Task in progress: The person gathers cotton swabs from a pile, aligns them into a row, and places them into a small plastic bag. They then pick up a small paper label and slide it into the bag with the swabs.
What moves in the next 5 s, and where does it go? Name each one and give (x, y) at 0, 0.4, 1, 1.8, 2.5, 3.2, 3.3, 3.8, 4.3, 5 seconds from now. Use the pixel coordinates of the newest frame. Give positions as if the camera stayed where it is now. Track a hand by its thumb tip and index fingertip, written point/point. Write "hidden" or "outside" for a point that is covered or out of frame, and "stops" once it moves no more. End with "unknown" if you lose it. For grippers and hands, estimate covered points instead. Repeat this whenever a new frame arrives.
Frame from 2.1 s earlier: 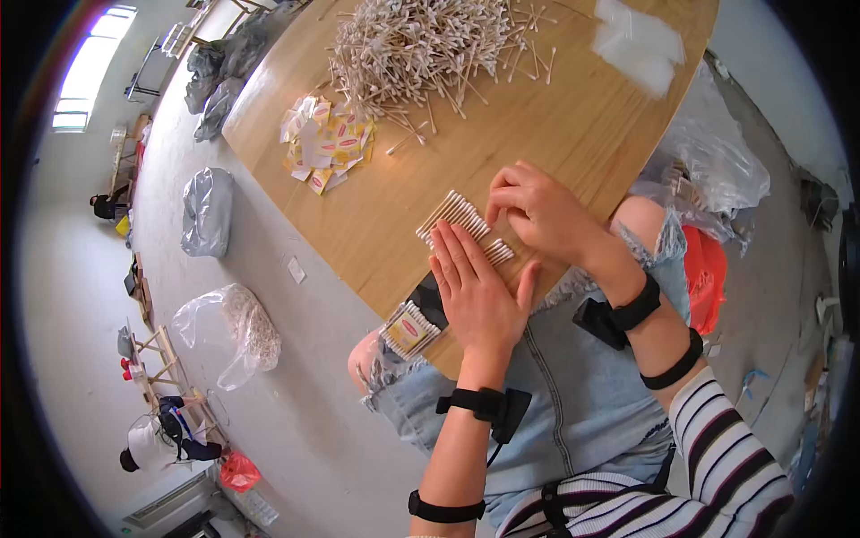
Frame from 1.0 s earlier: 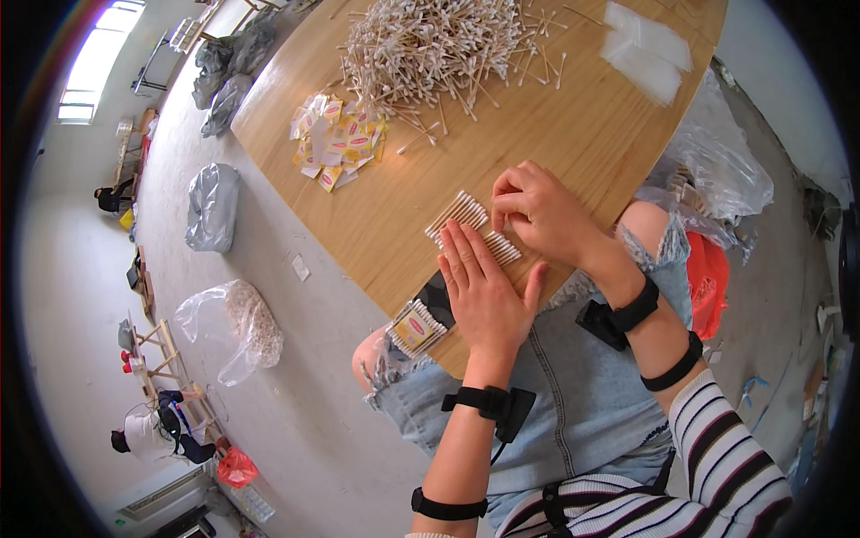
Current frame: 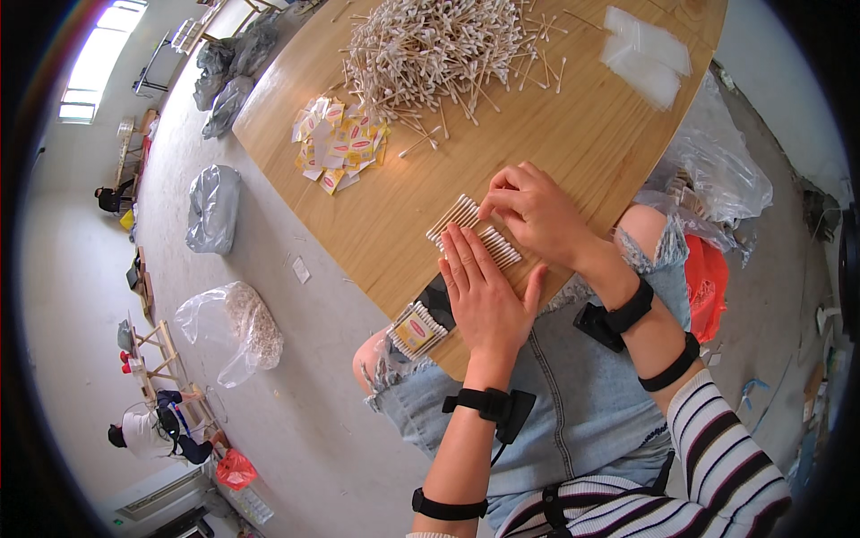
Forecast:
row of cotton swabs: (484, 239) (479, 237) (468, 278) (454, 292) (460, 298) (460, 296) (460, 298) (454, 299) (443, 309) hidden
small plastic bag with yellow label and swabs: (417, 331) (417, 331) (417, 331) (417, 331) (417, 331) (417, 331) (417, 331) (426, 322) (432, 318) (421, 328)
right hand: (498, 212)/(495, 215) (474, 213)/(474, 207) (463, 232)/(452, 189) (447, 244)/(430, 203) (442, 262)/(420, 224) (441, 262)/(420, 224) (441, 262)/(420, 225) (446, 256)/(413, 226) (434, 263)/(402, 236) (392, 297)/(379, 263)

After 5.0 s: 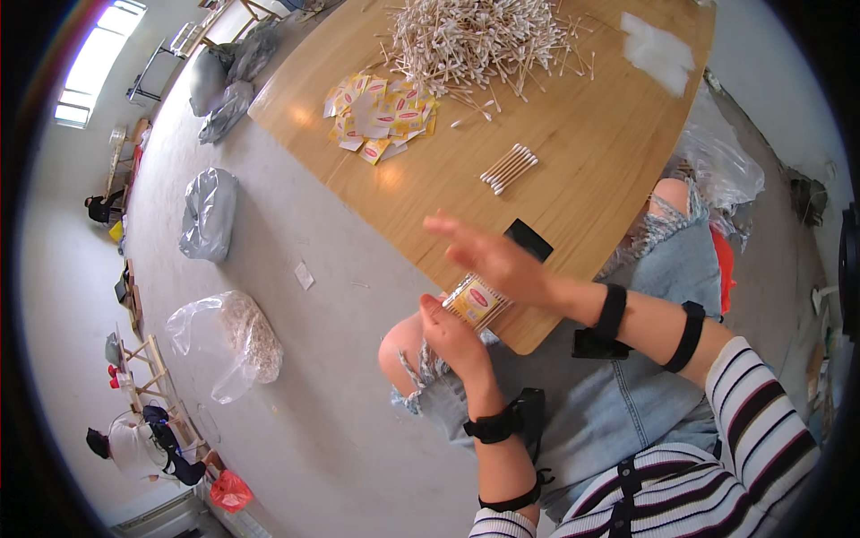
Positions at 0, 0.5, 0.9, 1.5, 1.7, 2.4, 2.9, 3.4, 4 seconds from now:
bunch of cotton swabs: (509, 168) (509, 168) (505, 213) (525, 215) (524, 213) (514, 199) (512, 218) (513, 223) (507, 204)
left hand: (421, 296)/(450, 300) (414, 306)/(415, 302) (479, 158)/(469, 117) (515, 184)/(499, 162) (525, 225)/(519, 189) (487, 246)/(477, 251) (514, 123)/(502, 102) (512, 162)/(499, 154) (481, 215)/(473, 197)
right hand: (451, 262)/(430, 230) (486, 229)/(464, 182) (523, 213)/(508, 191) (545, 204)/(542, 201) (547, 205)/(537, 196) (542, 188)/(538, 185) (537, 203)/(529, 197) (540, 207)/(534, 205) (531, 209)/(508, 162)

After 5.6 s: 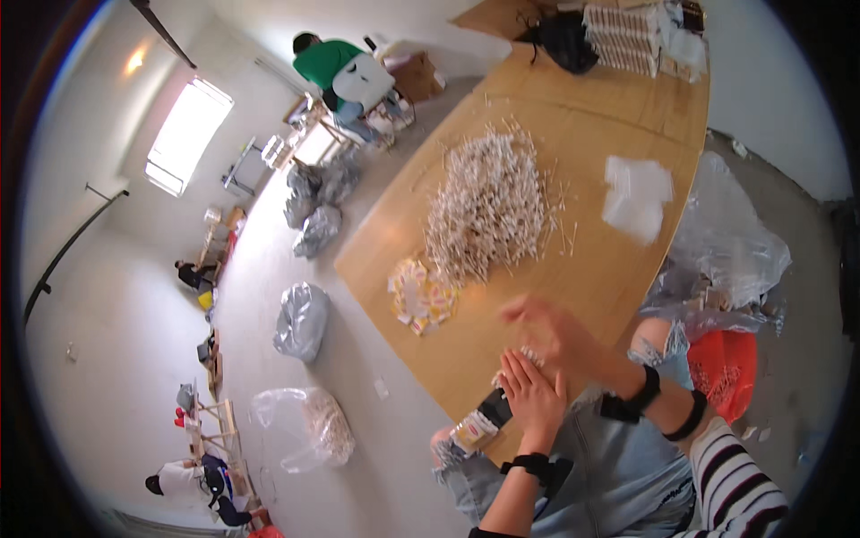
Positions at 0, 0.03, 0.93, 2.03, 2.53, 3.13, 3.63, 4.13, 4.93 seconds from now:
left hand: (559, 374)/(514, 354) (557, 377)/(515, 355) (560, 349)/(516, 338) unknown
right hand: (517, 340)/(500, 323) (502, 362)/(482, 346) outside (474, 496)/(424, 472) (522, 423)/(469, 399) (567, 362)/(520, 339) (465, 375)/(456, 362) (538, 301)/(530, 309) (540, 302)/(531, 312)

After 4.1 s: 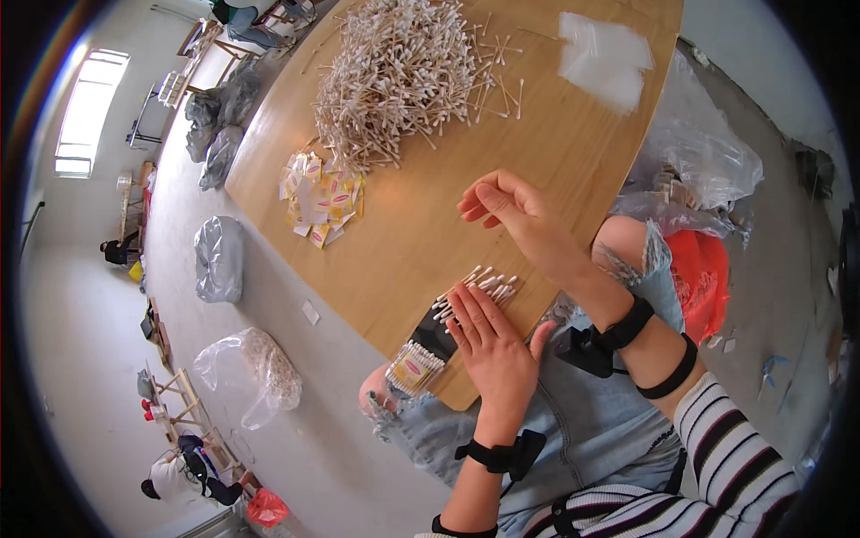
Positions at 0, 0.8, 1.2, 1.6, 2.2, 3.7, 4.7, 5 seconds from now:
bunch of cotton swabs: (481, 272) (475, 280) (463, 252) (483, 281) (481, 290) (454, 284) stops
right hand: (480, 187)/(468, 200) (483, 189)/(471, 204) (576, 132)/(537, 141) (793, 294)/(727, 201) unknown

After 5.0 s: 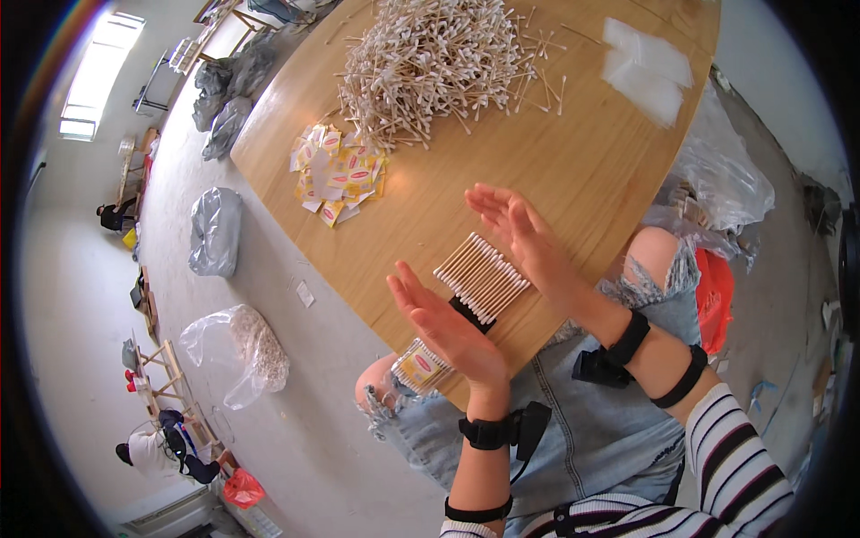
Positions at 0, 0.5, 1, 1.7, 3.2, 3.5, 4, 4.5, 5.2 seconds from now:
bunch of cotton swabs: (481, 277) (481, 277) (490, 286) (499, 278) (484, 277) (483, 279) (480, 277) (496, 282) (496, 281)
right hand: (519, 201)/(476, 193) (506, 192)/(462, 184) (517, 217)/(472, 202) (503, 235)/(496, 226) (500, 278)/(501, 262) (498, 279)/(500, 258) (498, 279)/(497, 264) (540, 236)/(533, 219) (544, 258)/(534, 261)

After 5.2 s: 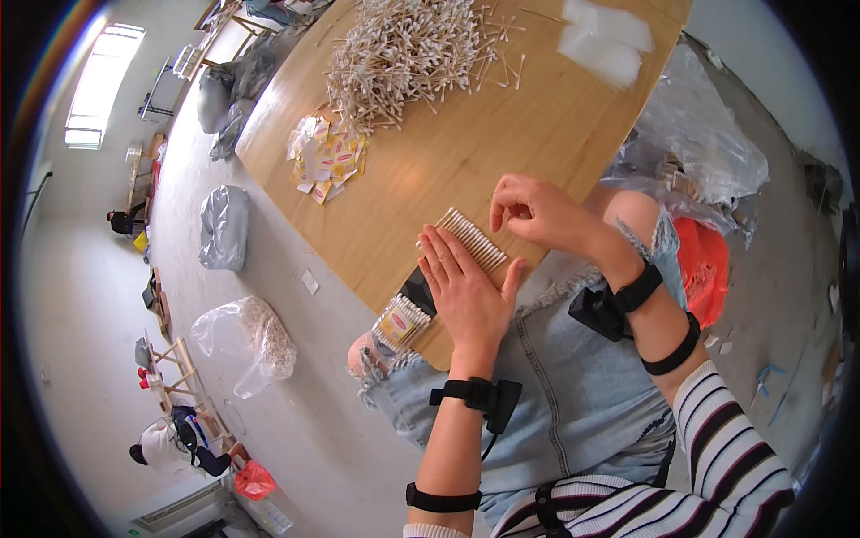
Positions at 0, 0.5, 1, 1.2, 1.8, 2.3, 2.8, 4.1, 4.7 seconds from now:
right hand: (511, 222)/(502, 225) (512, 230)/(503, 235) (518, 247)/(516, 252) (516, 251)/(514, 254) (516, 243)/(510, 250) (513, 239)/(505, 247) (513, 238)/(505, 247) (506, 230)/(497, 236) (494, 228)/(488, 231)

